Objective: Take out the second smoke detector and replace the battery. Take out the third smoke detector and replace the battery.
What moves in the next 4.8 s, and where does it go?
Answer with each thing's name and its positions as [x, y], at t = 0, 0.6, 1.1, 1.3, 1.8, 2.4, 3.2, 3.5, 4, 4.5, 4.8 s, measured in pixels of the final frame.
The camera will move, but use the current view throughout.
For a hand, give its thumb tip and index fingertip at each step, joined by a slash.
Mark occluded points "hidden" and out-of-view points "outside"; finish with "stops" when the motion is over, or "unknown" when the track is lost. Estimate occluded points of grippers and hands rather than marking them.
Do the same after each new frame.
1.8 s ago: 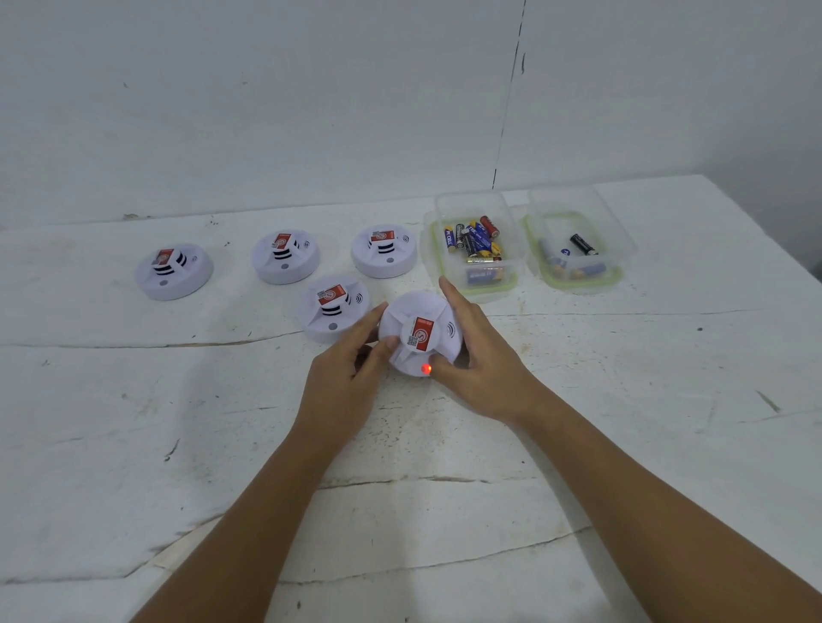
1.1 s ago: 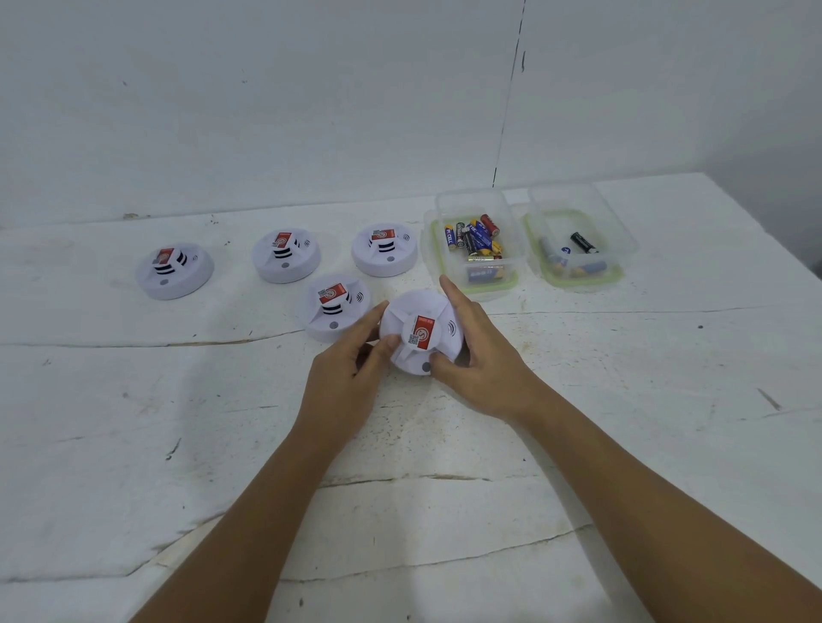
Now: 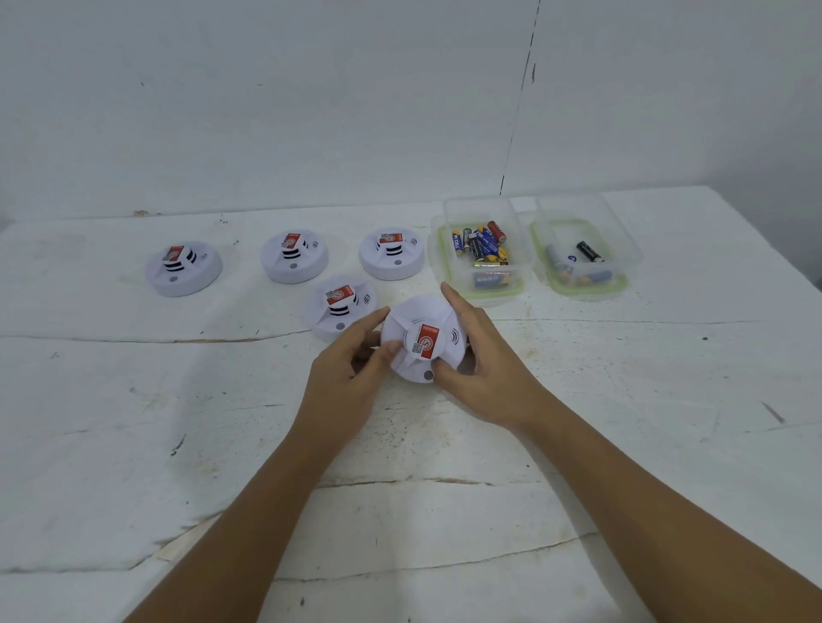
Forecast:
white round smoke detector: [424, 339] [236, 317] stops
white round smoke detector: [182, 267] [182, 267] [182, 267] [182, 267] [193, 259] [153, 233] [353, 298] [397, 302] [434, 314] [402, 303] [421, 326]
white plastic mounting plate: hidden hidden hidden hidden hidden hidden [338, 297] [403, 303] [464, 314] [485, 341] [485, 355]
black AA battery: hidden hidden hidden hidden hidden hidden hidden hidden hidden [427, 310] [445, 334]
black AA battery: hidden hidden hidden hidden hidden hidden hidden hidden hidden [417, 308] [436, 331]
left hand: [392, 342]/[389, 310] [196, 319]/[208, 301] [203, 316]/[205, 320] [201, 314]/[201, 319] [202, 274]/[185, 244] [131, 222]/[144, 218] [331, 239]/[382, 256] [382, 245]/[422, 260] [424, 257]/[454, 280] [389, 251]/[419, 264] [408, 282]/[437, 287]
right hand: [431, 367]/[447, 283] [231, 357]/[247, 277] [235, 338]/[249, 289] [231, 339]/[244, 291] [208, 277]/[216, 251] [173, 248]/[181, 214] [350, 322]/[362, 258] [396, 330]/[400, 266] [442, 347]/[452, 281] [470, 366]/[471, 309] [475, 358]/[469, 319]

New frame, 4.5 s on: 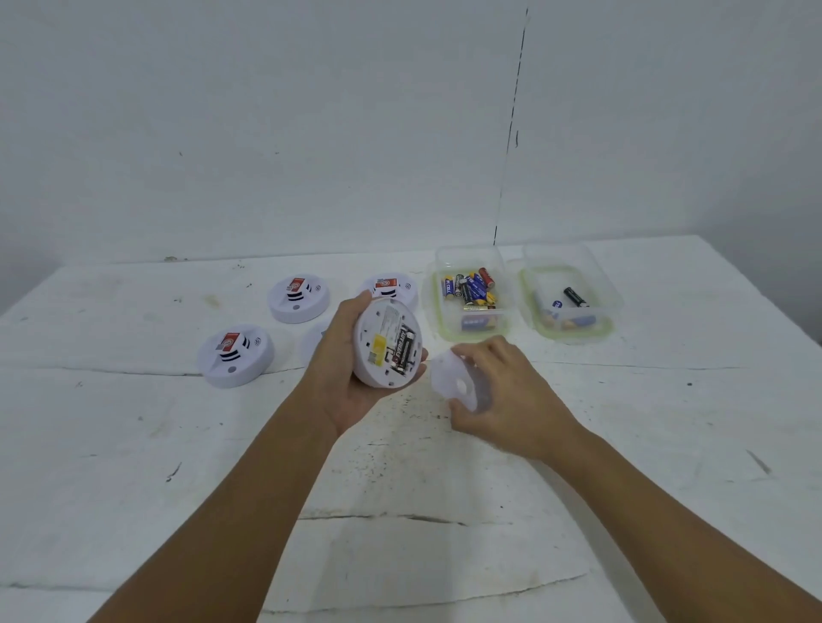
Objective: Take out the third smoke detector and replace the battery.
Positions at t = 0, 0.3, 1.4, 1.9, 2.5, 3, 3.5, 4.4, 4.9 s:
white round smoke detector: [387, 343] [404, 365] [370, 311] [353, 302] [368, 321] [373, 321] [367, 319] [358, 325] [359, 334]
white plastic mounting plate: [455, 380] [456, 394] [434, 402] stops
black AA battery: [408, 351] [425, 373] [395, 313] [375, 305] [390, 323] [397, 324] [418, 323] [418, 334] [422, 332]
black AA battery: [399, 348] [417, 370] [386, 312] [364, 303] [381, 323] [384, 322] [380, 317] [369, 325] [373, 338]
left hand: [373, 296]/[403, 308] [390, 324]/[421, 329] [356, 272]/[391, 261] [342, 259]/[369, 259] [362, 281]/[387, 285] [363, 281]/[388, 285] [357, 280]/[382, 282] [350, 284]/[375, 288] [358, 293]/[382, 298]
right hand: [449, 405]/[454, 351] [454, 397]/[453, 360] [398, 337]/[404, 295] [374, 324]/[378, 283] [386, 342]/[391, 310] [399, 307]/[410, 290] [391, 318]/[386, 310] [373, 334]/[370, 305] [370, 348]/[373, 336]

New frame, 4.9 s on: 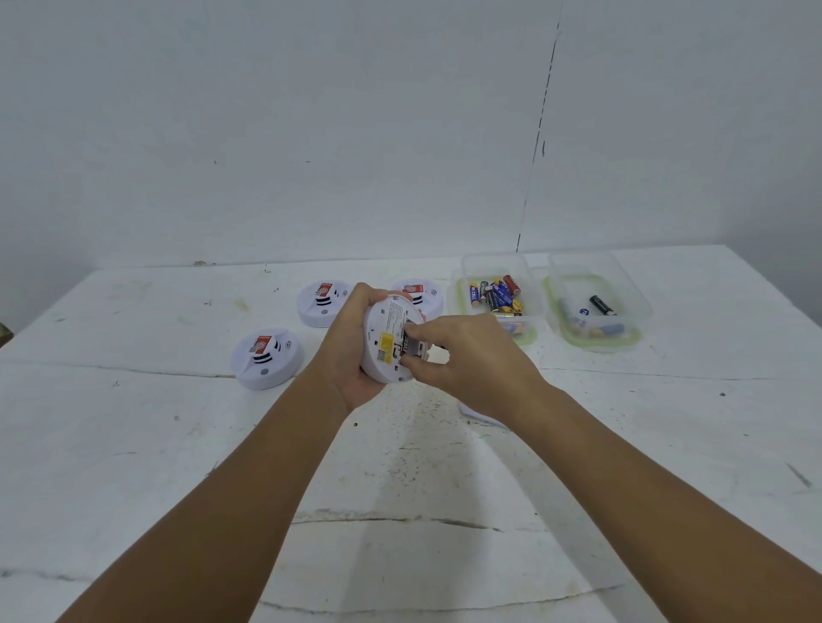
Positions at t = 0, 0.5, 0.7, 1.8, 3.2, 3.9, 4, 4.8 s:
white round smoke detector: [392, 339] [404, 348] [401, 336] [396, 328] [415, 342] [398, 345] [397, 348] [403, 341]
black AA battery: [407, 343] [417, 351] [413, 337] [408, 327] [427, 346] [415, 346] [413, 350] [417, 344]
left hand: [394, 298]/[416, 304] [407, 307]/[428, 318] [398, 297]/[416, 304] [392, 291]/[411, 294] [415, 303]/[429, 312] [404, 305]/[419, 320] stops
right hand: [405, 353]/[407, 341] [427, 338]/[422, 339] [420, 338]/[422, 327] [409, 330]/[410, 315] [437, 326]/[430, 329] [416, 360]/[415, 350] [414, 366]/[416, 359] [414, 343]/[416, 340]

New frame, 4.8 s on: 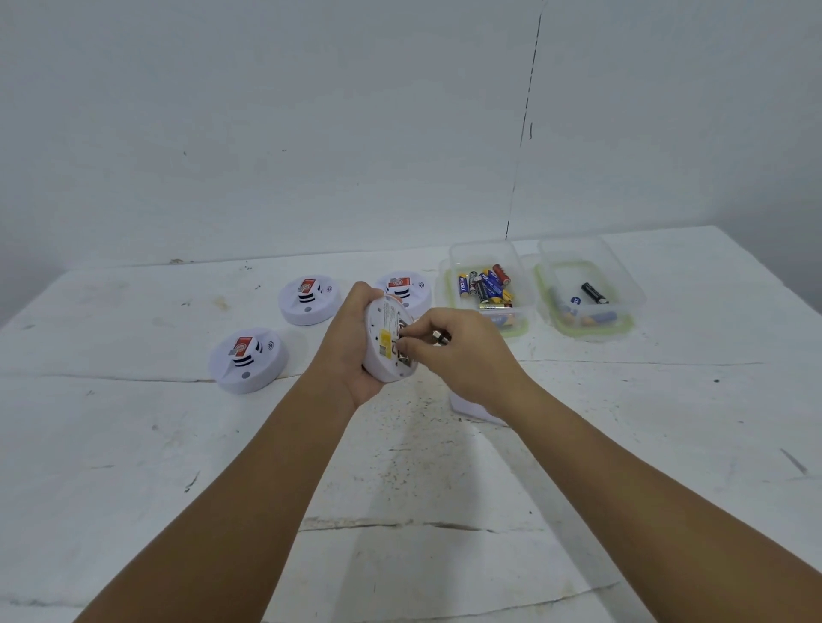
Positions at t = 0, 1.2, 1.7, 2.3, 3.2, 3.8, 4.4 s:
white round smoke detector: [389, 339] [516, 296] [507, 298] [461, 286] [435, 293] [427, 299] [435, 325]
black AA battery: [441, 338] [617, 263] [599, 264] hidden hidden hidden hidden
black AA battery: [403, 342] [583, 293] hidden hidden hidden hidden hidden
black and silver AA battery: hidden hidden hidden hidden hidden [487, 250] [464, 314]
left hand: [387, 298]/[403, 312] [516, 254]/[534, 267] [503, 254]/[519, 261] [459, 241]/[469, 253] [432, 252]/[447, 267] [426, 261]/[439, 272] [421, 281]/[448, 282]
right hand: [400, 340]/[403, 337] [587, 260]/[589, 253] [593, 270]/[589, 222] [578, 245]/[573, 234] [488, 287]/[486, 286] [483, 256]/[486, 249] [465, 302]/[468, 289]

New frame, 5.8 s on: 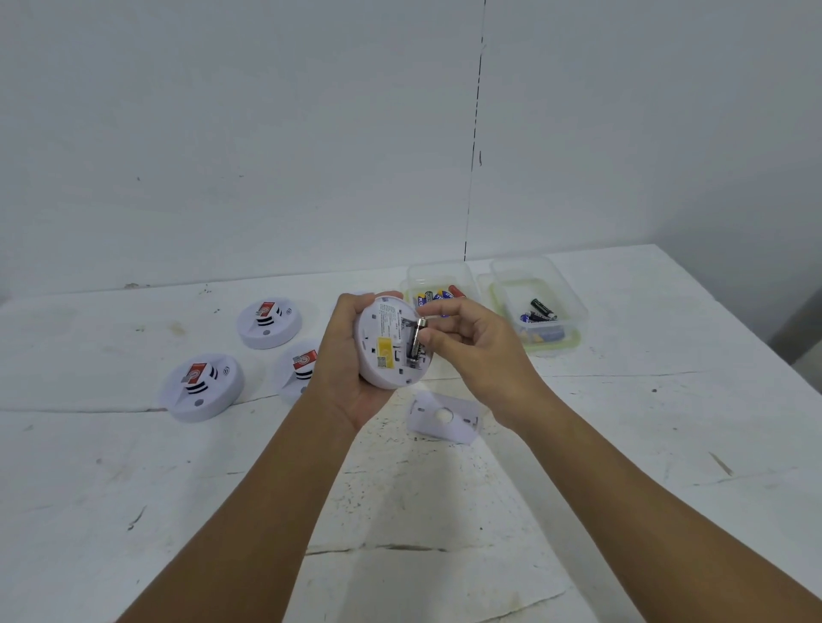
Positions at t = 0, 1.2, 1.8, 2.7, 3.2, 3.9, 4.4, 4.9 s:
white round smoke detector: [392, 342] [392, 336] [388, 337] [388, 332] [390, 309] [384, 308] [376, 311] [357, 322]
black and silver AA battery: [417, 339] [414, 343] [410, 335] [407, 331] [405, 314] [400, 312] [393, 315] [381, 322]
black and silver AA battery: hidden hidden hidden hidden hidden [431, 297] [433, 273] [367, 317]
left hand: [380, 297]/[405, 303] [388, 294]/[408, 300] [382, 293]/[402, 298] [383, 292]/[402, 295] [384, 271]/[400, 281] [377, 274]/[396, 280] [369, 273]/[389, 280] [340, 284]/[371, 281]
right hand: [423, 334]/[421, 313] [412, 329]/[416, 311] [416, 333]/[417, 313] [413, 336]/[408, 313] [448, 286]/[438, 286] [434, 308]/[435, 294] [425, 289]/[443, 260] [366, 339]/[376, 299]

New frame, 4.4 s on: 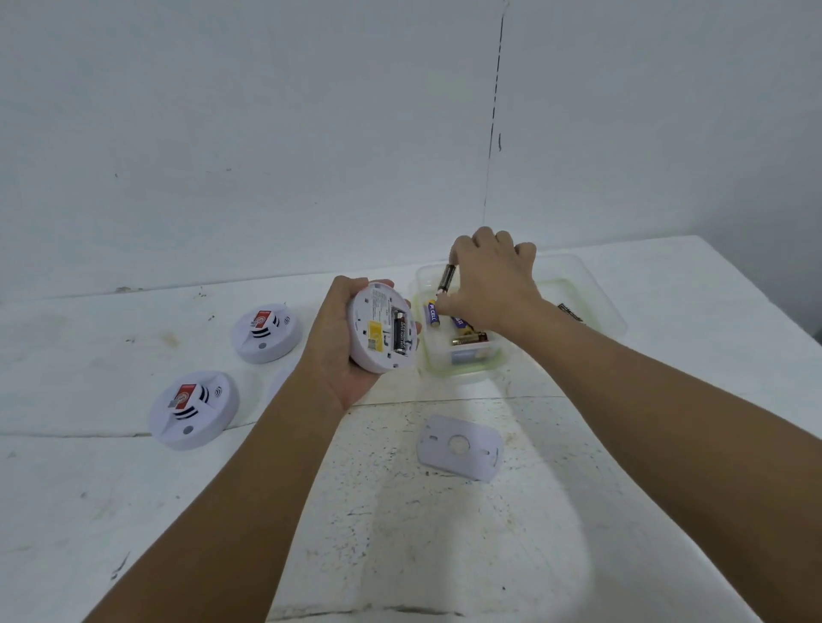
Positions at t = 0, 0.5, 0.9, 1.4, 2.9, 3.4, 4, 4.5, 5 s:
white round smoke detector: [381, 328] [359, 346] [345, 362] [352, 372] [349, 354] [351, 354] [355, 350] [353, 353] [356, 343]
black and silver AA battery: [401, 331] [387, 345] [376, 366] [385, 376] [376, 343] [380, 341] [382, 336] [382, 339] [382, 330]
black and silver AA battery: [446, 279] [370, 344] [360, 368] [371, 375] [368, 355] [371, 355] [373, 354] [373, 357] [374, 349]
left hand: [373, 284]/[396, 291] [338, 302]/[375, 298] [321, 314]/[356, 309] [334, 325]/[367, 324] [331, 310]/[361, 305] [327, 311]/[364, 303] [333, 304]/[366, 302] [334, 307]/[368, 303] [335, 298]/[370, 297]
right hand: [437, 298]/[457, 264] [369, 371]/[380, 322] [360, 398]/[368, 349] [362, 404]/[368, 358] [370, 386]/[372, 344] [378, 382]/[378, 351] [385, 372]/[381, 347] [383, 383]/[377, 358] [382, 370]/[379, 337]

